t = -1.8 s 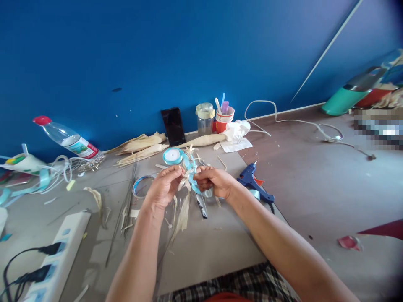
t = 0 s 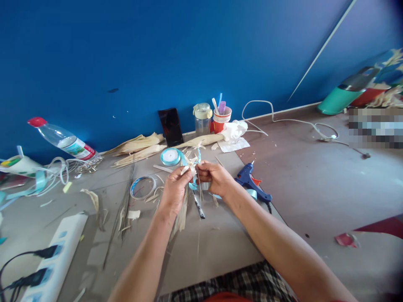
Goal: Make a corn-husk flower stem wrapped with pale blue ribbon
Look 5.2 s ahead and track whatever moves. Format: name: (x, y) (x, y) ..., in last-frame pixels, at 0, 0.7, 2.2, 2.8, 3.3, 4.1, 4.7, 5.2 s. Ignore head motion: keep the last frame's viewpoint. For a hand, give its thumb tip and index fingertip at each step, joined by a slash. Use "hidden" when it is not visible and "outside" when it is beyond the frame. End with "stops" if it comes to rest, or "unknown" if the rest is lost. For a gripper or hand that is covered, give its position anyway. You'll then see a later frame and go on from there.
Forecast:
corn-husk flower stem: (196, 167) (193, 169) (199, 163) (198, 163) (199, 163) (193, 168) (193, 170) (190, 173)
pale blue ribbon: (196, 185) (194, 187) (205, 184) (205, 185) (200, 184) (205, 188) (210, 192) (212, 193)
left hand: (193, 171)/(194, 172) (192, 175)/(190, 179) (196, 171)/(194, 169) (195, 171)/(194, 170) (188, 170)/(183, 165) (191, 174)/(189, 169) (193, 177)/(195, 171) (194, 180)/(193, 178)
right hand: (197, 167)/(204, 169) (194, 171)/(202, 172) (195, 165)/(202, 168) (196, 164)/(201, 167) (198, 165)/(205, 167) (190, 173)/(196, 176) (191, 177)/(200, 178) (195, 181)/(198, 182)

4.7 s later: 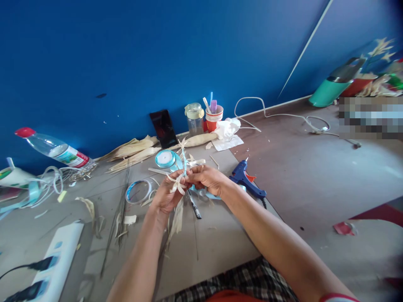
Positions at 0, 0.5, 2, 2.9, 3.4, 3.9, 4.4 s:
corn-husk flower stem: (185, 171) (182, 174) (177, 174) (177, 180) (178, 177) (188, 178) (191, 177)
pale blue ribbon: (203, 192) (204, 193) (200, 193) (195, 199) (195, 195) (202, 191) (206, 190)
left hand: (185, 179)/(187, 173) (186, 182)/(185, 179) (177, 181)/(177, 176) (179, 189)/(180, 182) (181, 186)/(181, 180) (194, 185)/(189, 179) (198, 183)/(192, 178)
right hand: (183, 178)/(193, 179) (187, 183)/(191, 184) (184, 180)/(190, 183) (184, 186)/(190, 190) (188, 183)/(191, 186) (197, 182)/(197, 185) (199, 182)/(200, 185)

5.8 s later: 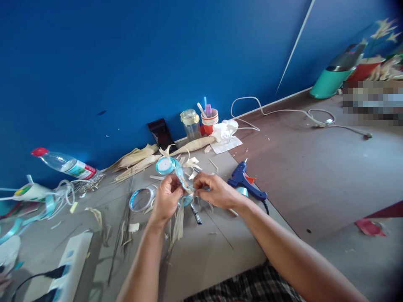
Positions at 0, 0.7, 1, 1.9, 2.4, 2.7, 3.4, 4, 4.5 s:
corn-husk flower stem: (183, 183) (141, 176) (124, 176) (169, 173) (168, 175) (167, 177) (167, 176) (174, 177) (184, 178)
pale blue ribbon: (188, 198) (194, 179) (204, 176) (202, 180) (234, 208) (231, 218) (202, 218) (205, 213) (209, 211)
left hand: (187, 187)/(183, 182) (155, 179)/(144, 177) (138, 179)/(125, 177) unknown
right hand: (199, 194)/(198, 193) (214, 191)/(208, 189) (218, 177)/(214, 176) (194, 183)/(189, 174) (185, 187)/(179, 181) (181, 189)/(177, 188) (181, 191)/(179, 192) (180, 191)/(185, 193) (187, 192)/(191, 189)

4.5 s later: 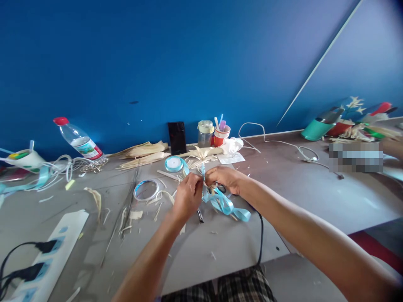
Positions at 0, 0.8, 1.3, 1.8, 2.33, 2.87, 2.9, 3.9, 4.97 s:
corn-husk flower stem: (203, 174) (189, 171) (188, 170) (190, 168) (189, 170) (190, 171) (190, 171) (193, 172) (188, 167)
pale blue ribbon: (224, 204) (216, 203) (202, 180) (216, 204) (207, 180) (207, 179) (208, 179) (207, 180) (219, 191)
left hand: (197, 184)/(202, 186) (190, 174)/(187, 174) (188, 175)/(187, 175) (192, 176)/(190, 175) (190, 175)/(188, 175) (191, 174)/(190, 175) (191, 174)/(190, 175) (194, 175)/(193, 174) (195, 172)/(188, 169)
right hand: (206, 185)/(210, 183) (197, 180)/(196, 177) (198, 178)/(191, 169) (195, 172)/(195, 176) (196, 179)/(194, 174) (202, 179)/(201, 177) (201, 178)/(201, 176) (204, 178)/(201, 177) (219, 180)/(215, 179)

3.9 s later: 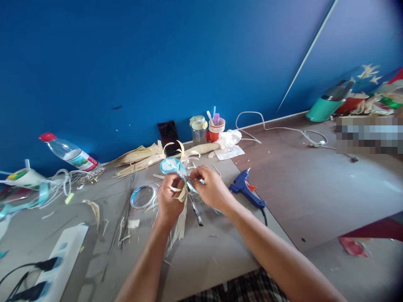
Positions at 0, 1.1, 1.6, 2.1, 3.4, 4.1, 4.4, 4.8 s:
corn-husk flower stem: (183, 177) (176, 173) (147, 172) (111, 176) (179, 175) (184, 175) stops
pale blue ribbon: (199, 184) (209, 197) (226, 189) (247, 136) (211, 155) stops
left hand: (184, 180)/(183, 179) (184, 178)/(177, 174) (157, 171)/(147, 172) (125, 172)/(115, 173) (183, 178)/(177, 176) (188, 179)/(183, 179) stops
right hand: (195, 182)/(191, 181) (208, 185)/(206, 183) (258, 196)/(227, 184) (277, 126)/(274, 124) (185, 182)/(186, 182) (188, 179)/(186, 177) (188, 175)/(190, 176) (188, 173)/(191, 178)

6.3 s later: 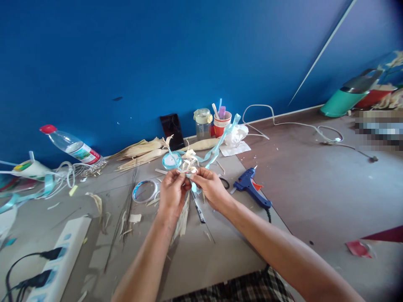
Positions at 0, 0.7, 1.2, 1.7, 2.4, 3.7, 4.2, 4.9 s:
corn-husk flower stem: (185, 171) (175, 169) (178, 168) (179, 167) (183, 169) (189, 168) stops
pale blue ribbon: (213, 152) (210, 156) (215, 153) (215, 151) (220, 148) (223, 147) (219, 148) (221, 144)
left hand: (188, 172)/(182, 174) (182, 173)/(174, 173) (182, 172)/(173, 172) (181, 171)/(173, 172) (188, 173)/(180, 174) (192, 174)/(187, 174) stops
right hand: (190, 175)/(194, 178) (213, 166)/(211, 152) (197, 179)/(194, 165) (195, 188)/(187, 163) (208, 176)/(201, 166) (193, 175)/(194, 176) (189, 172)/(193, 174) (187, 173)/(189, 177)

